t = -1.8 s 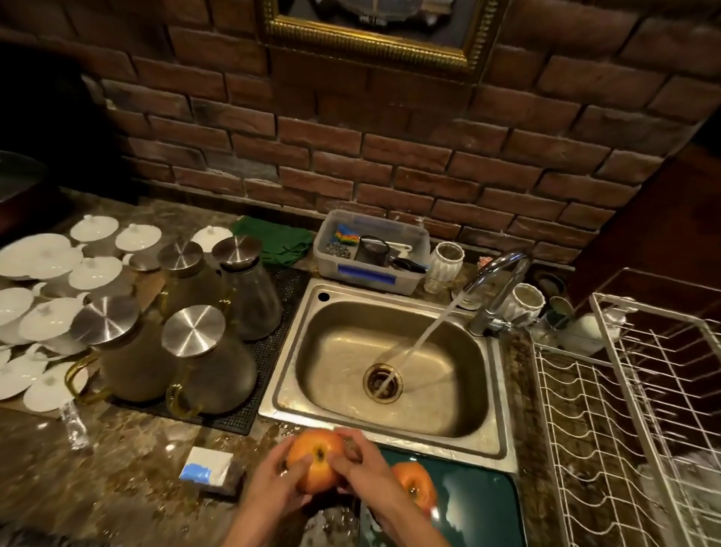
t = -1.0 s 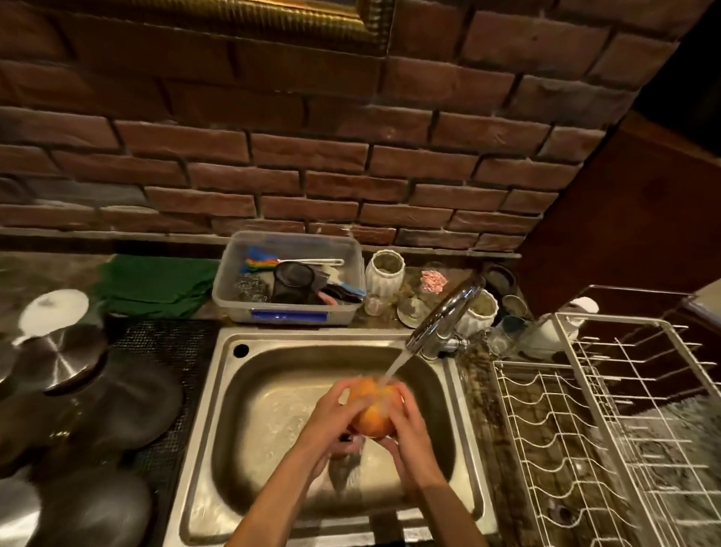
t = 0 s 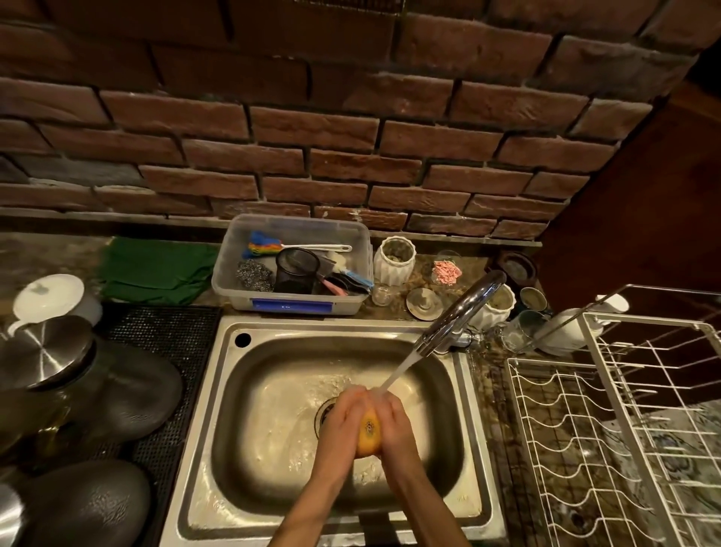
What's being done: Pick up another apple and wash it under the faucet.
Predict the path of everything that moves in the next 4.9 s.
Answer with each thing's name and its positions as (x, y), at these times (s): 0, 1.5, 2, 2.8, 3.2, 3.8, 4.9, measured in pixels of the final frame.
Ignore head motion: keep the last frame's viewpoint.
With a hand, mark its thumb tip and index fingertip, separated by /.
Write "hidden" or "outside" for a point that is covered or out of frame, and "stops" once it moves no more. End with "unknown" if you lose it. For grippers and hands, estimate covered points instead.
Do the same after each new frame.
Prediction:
left hand: (366, 397)/(377, 388) (354, 387)/(362, 396) (368, 399)/(362, 387) (366, 385)/(377, 400) (353, 393)/(362, 387) (355, 382)/(373, 394) (361, 388)/(356, 400)
right hand: (376, 393)/(366, 392) (371, 421)/(382, 397) (386, 394)/(360, 406) (363, 403)/(372, 390) (387, 389)/(368, 392) (374, 396)/(369, 387) (384, 402)/(374, 395)

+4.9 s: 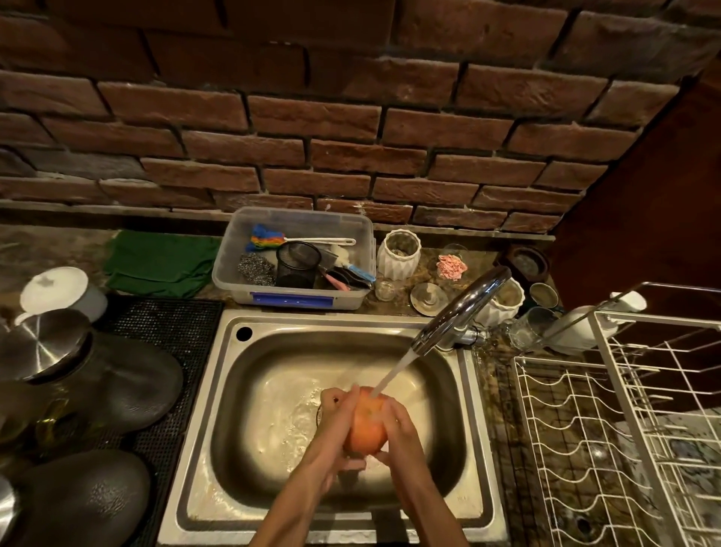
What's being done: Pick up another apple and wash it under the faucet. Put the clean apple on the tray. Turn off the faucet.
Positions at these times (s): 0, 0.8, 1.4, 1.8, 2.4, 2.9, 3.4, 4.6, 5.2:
yellow-red apple: (365, 421) (366, 422) (372, 429) (366, 431) (374, 458) (438, 540) outside outside outside
left hand: (358, 385)/(354, 396) (351, 391)/(361, 384) (367, 395)/(371, 400) (368, 406)/(365, 405) (372, 447)/(378, 449) outside/(434, 524) outside (355, 465)/(350, 432) (358, 443)/(330, 395)
right hand: (383, 399)/(373, 392) (376, 392)/(363, 397) (372, 406)/(385, 385) (392, 393)/(366, 408) (392, 448)/(393, 448) outside/(465, 535) outside (501, 427)/(492, 410) (465, 352)/(496, 327)

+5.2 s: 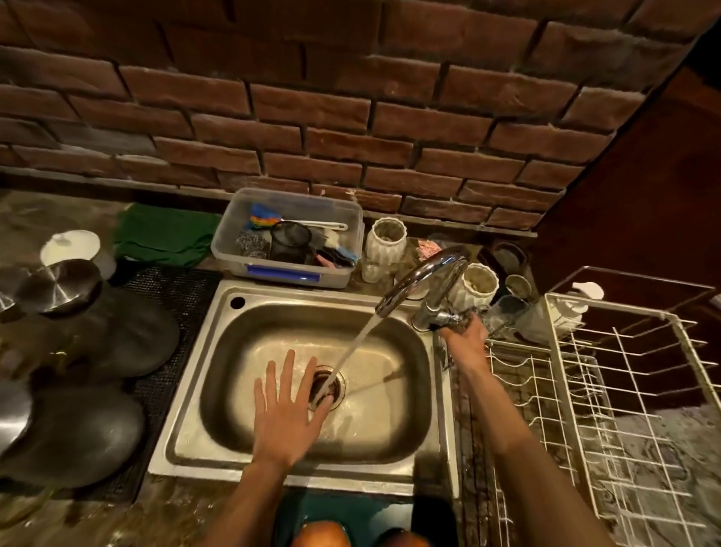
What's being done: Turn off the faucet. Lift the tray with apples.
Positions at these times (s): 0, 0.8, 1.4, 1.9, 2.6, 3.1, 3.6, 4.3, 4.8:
yellow-red apple: (403, 541) (403, 541) (403, 541) (403, 541) (408, 540) (412, 538) (432, 494) (588, 376) outside
red apple: (321, 537) (321, 537) (321, 537) (321, 537) (321, 538) outside (302, 529) (421, 368) (641, 388)
dark green tray: (364, 522) (364, 522) (364, 522) (364, 522) (362, 514) outside (366, 511) (470, 387) (633, 409)
left hand: (328, 398)/(307, 356) (323, 407)/(308, 370) (331, 459)/(307, 399) outside/(271, 491) outside outside outside/(259, 504) (480, 439)/(356, 347) outside/(585, 385)
right hand: (435, 329)/(468, 309) (437, 322)/(472, 304) (467, 412)/(459, 392) outside/(444, 513) unknown

